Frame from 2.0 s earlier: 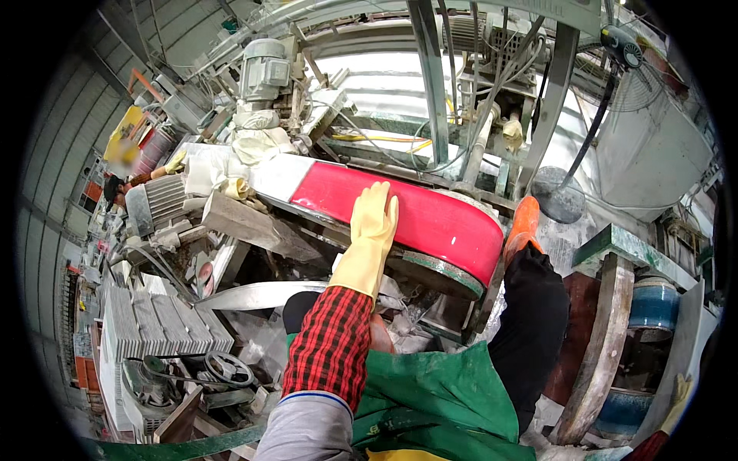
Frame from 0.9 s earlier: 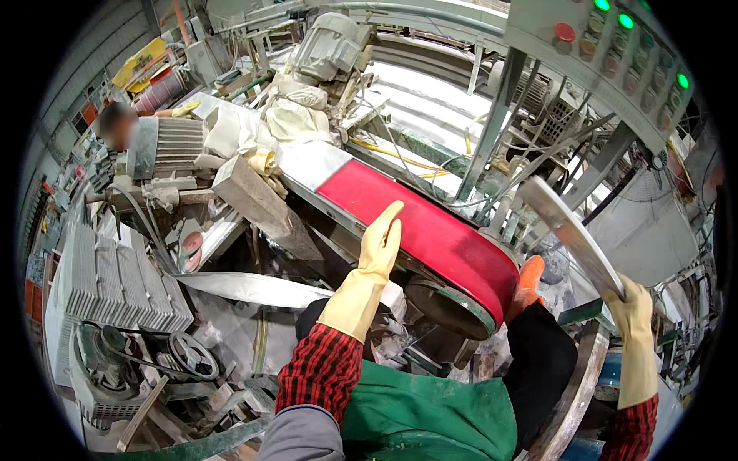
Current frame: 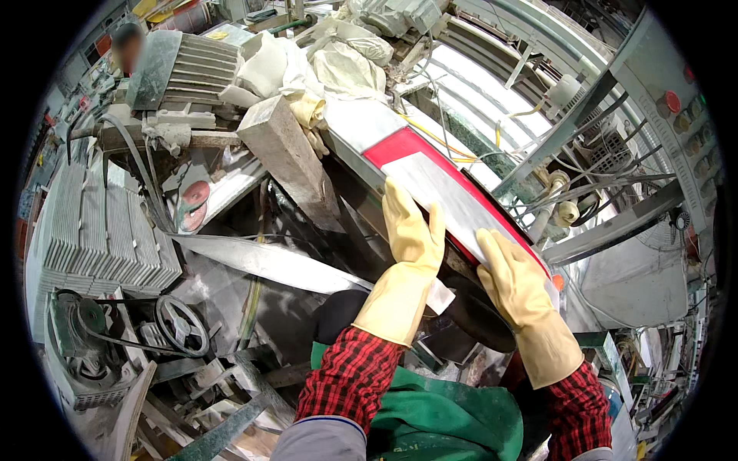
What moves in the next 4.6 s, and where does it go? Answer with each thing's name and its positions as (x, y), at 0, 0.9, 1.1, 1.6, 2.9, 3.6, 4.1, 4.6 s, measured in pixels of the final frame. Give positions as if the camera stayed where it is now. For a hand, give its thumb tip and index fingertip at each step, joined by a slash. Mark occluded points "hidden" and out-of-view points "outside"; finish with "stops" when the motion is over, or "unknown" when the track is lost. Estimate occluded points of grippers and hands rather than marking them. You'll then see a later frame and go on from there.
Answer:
white marble slab: (465, 216) (476, 224) (470, 223) (460, 214) (433, 186) (432, 183) (419, 167) (410, 161)
left hand: (434, 205)/(392, 182) (400, 180)/(360, 156) (401, 191)/(374, 178) (413, 194)/(381, 184) (406, 199)/(379, 179) (425, 200)/(390, 186) (436, 201)/(408, 189) (451, 200)/(410, 188)
right hand: (490, 269)/(486, 234) (546, 267)/(555, 251) (545, 275)/(564, 257) (547, 265)/(555, 246) (567, 259)/(551, 249) (520, 295)/(523, 273) (540, 283)/(547, 263) (541, 278)/(548, 257)

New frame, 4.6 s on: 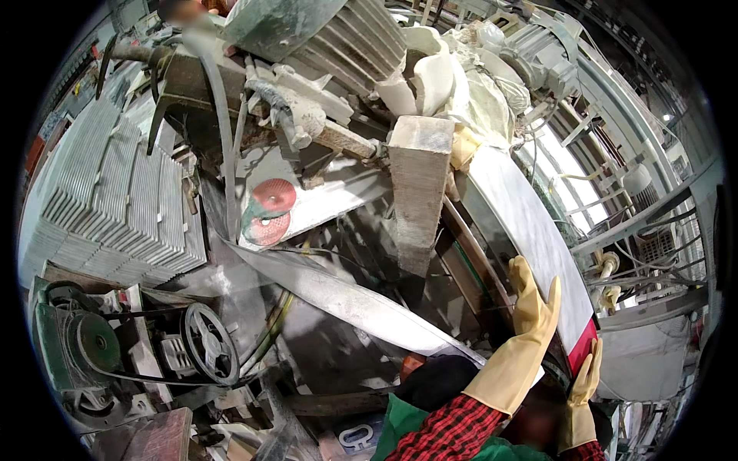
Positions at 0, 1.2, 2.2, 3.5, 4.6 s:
left hand: (552, 279)/(519, 257) (506, 151)/(473, 94) (378, 113)/(385, 66) (367, 135)/(364, 82) unknown
right hand: (591, 356)/(600, 339) (580, 347)/(589, 329) (573, 343)/(582, 325) (581, 332)/(583, 314) (596, 339)/(593, 320)

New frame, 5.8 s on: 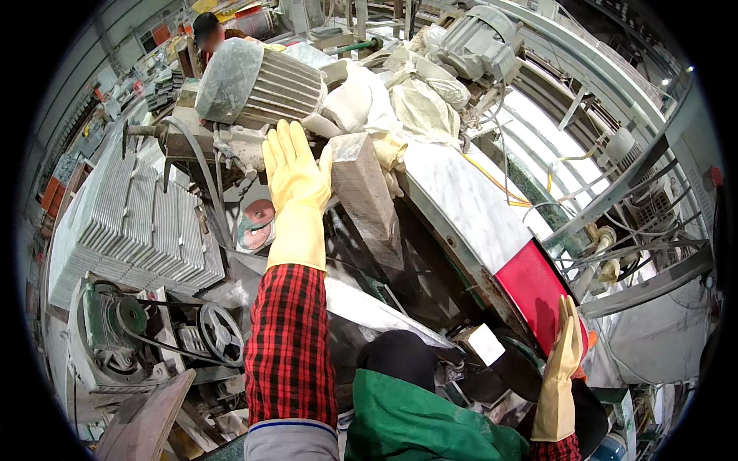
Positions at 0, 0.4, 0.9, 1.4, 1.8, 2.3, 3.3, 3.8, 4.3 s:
white marble slab: hidden hidden hidden hidden hidden hidden hidden (640, 457) (603, 290)
left hand: (325, 148)/(292, 122) (340, 157)/(314, 132) (441, 234)/(436, 210) (460, 234)/(475, 223) (514, 264)/(512, 248) (522, 311)/(533, 287) (527, 321)/(539, 300) (541, 311)/(544, 296) (482, 278)/(484, 253)
right hand: (572, 319)/(571, 299) (594, 330)/(596, 310) (617, 441)/(631, 439) outside outside outside outside outside (621, 338)/(625, 325)

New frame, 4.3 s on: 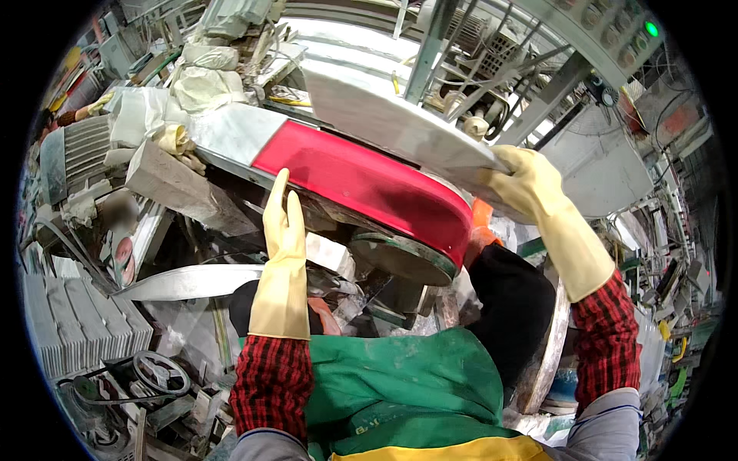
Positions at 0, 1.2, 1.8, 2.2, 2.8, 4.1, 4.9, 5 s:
white marble slab: (409, 133) (343, 179) (340, 178) (338, 171) (334, 168) (289, 151) (312, 157) (310, 155)
left hand: (294, 195)/(285, 172) (310, 176)/(268, 170) (281, 183)/(249, 178) (297, 184)/(266, 174) (297, 193)/(264, 177) (313, 178)/(310, 157) (342, 190)/(341, 167) (343, 190)/(341, 167)
right hand: (487, 173)/(489, 160) (430, 176)/(431, 152) (451, 199)/(461, 183) (449, 186)/(452, 170) (422, 186)/(425, 161) (428, 262)/(421, 253) (425, 265)/(433, 267) (425, 265)/(433, 268)

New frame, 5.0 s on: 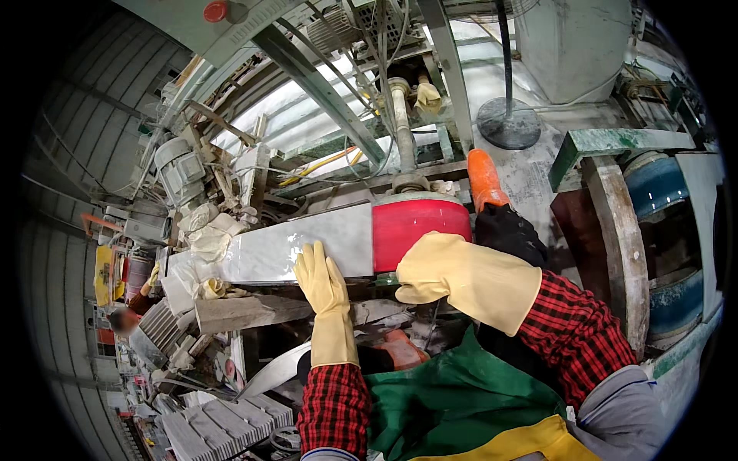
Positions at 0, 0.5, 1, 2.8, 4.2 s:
white marble slab: (297, 245) (293, 248) (289, 249) (275, 252) (266, 254)

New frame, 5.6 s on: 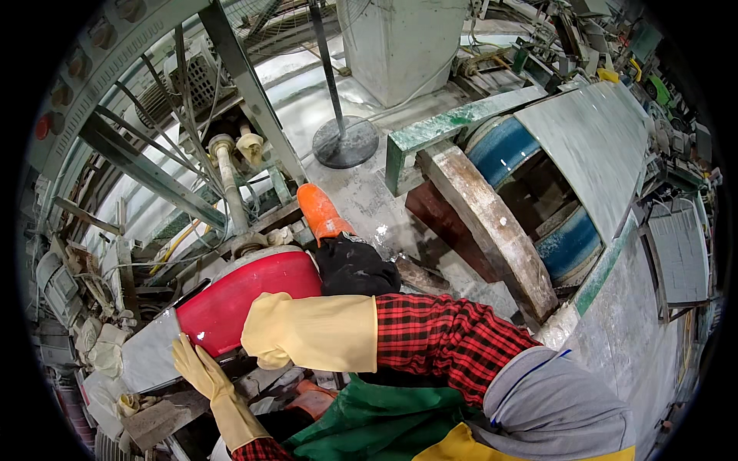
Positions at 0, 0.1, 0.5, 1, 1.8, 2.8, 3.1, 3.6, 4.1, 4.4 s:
white marble slab: (586, 156) (586, 156) (586, 156) (591, 154) (539, 150) (206, 350) (204, 351) (236, 319) (231, 308) (221, 316)
left hand: (197, 345)/(181, 334) (198, 345)/(182, 333) (197, 346)/(180, 333) (194, 350)/(179, 337) (197, 344)/(183, 331) (193, 353)/(203, 332) (218, 353)/(219, 349) (214, 345)/(214, 334) (205, 337)/(233, 340) (210, 353)/(241, 363)
right hand: (283, 350)/(277, 348) (283, 348)/(278, 346) (338, 158)/(330, 148) (570, 190)/(584, 172) (562, 171)/(567, 161) (251, 326)/(244, 326) (268, 336)/(234, 319) (322, 239)/(313, 211) (314, 219)/(305, 197) (306, 226)/(298, 208)

